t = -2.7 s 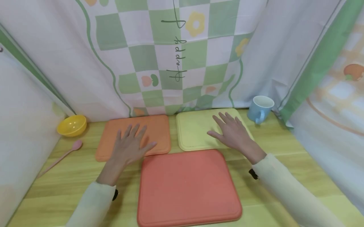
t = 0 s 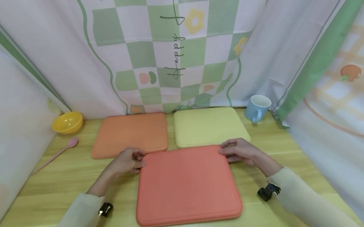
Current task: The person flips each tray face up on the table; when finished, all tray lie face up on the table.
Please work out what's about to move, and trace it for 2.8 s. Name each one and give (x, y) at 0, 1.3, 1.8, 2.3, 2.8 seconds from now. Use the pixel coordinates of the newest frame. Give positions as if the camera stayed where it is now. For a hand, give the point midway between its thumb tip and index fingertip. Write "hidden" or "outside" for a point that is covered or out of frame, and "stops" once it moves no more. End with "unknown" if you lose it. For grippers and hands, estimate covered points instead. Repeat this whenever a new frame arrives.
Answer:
red tray: (188, 183) (211, 162) (210, 153) (197, 149) (180, 148)
left hand: (154, 159) (172, 141) (183, 130) (187, 111) (178, 102)
right hand: (227, 150) (233, 104) (226, 94) (205, 85) (182, 84)

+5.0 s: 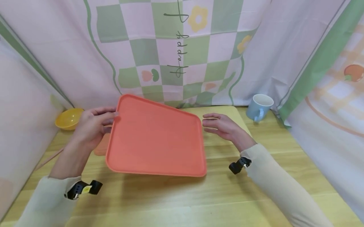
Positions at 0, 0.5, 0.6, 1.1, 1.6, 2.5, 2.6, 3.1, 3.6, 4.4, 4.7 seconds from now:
red tray: (156, 139) (165, 139) (167, 139) (173, 143) (176, 150) (179, 162) (179, 164) (179, 170) (180, 180) stops
left hand: (127, 110) (133, 115) (135, 116) (140, 126) (141, 136) (145, 147) (145, 148) (144, 155) (143, 164) (143, 156) (145, 146)
right hand: (210, 120) (214, 120) (216, 119) (220, 121) (220, 126) (221, 135) (221, 136) (223, 144) (223, 151) (224, 147) (225, 139)

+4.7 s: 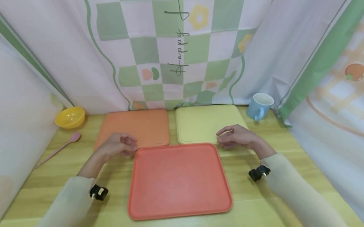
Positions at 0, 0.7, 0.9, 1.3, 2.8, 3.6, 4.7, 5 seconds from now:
left hand: (145, 145) (168, 132) (173, 130) (177, 127) (189, 127) (189, 128) (186, 122) (188, 117)
right hand: (225, 138) (235, 124) (239, 122) (243, 121) (254, 124) (252, 120) unknown

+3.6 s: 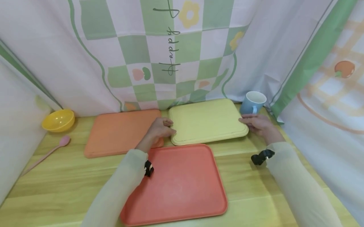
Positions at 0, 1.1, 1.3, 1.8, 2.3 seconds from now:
left hand: (182, 128) (180, 122) (181, 118) (183, 111) unknown

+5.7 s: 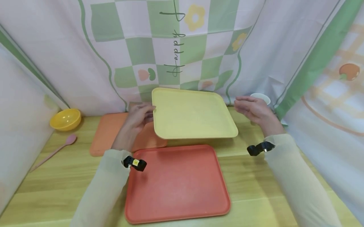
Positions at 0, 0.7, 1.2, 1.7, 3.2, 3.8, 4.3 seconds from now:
yellow tray: (192, 114) (195, 113) (199, 116) (203, 118) (209, 124) stops
left hand: (163, 107) (163, 109) (165, 113) (170, 115) (182, 125) (179, 130) (180, 123)
right hand: (243, 102) (239, 107) (242, 107) (244, 111) (248, 120) stops

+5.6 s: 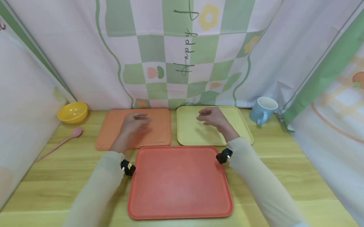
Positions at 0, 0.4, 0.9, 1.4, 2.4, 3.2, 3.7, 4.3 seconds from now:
orange tray: (134, 129) (134, 129) (134, 129) (134, 129) (134, 129) (141, 123) (148, 118) hidden
left hand: (156, 117) (143, 116) (130, 117) (118, 119) (111, 128) (116, 126) (129, 114) unknown
right hand: (206, 115) (192, 116) (181, 118) (177, 119) (174, 120) (180, 111) (184, 102) unknown

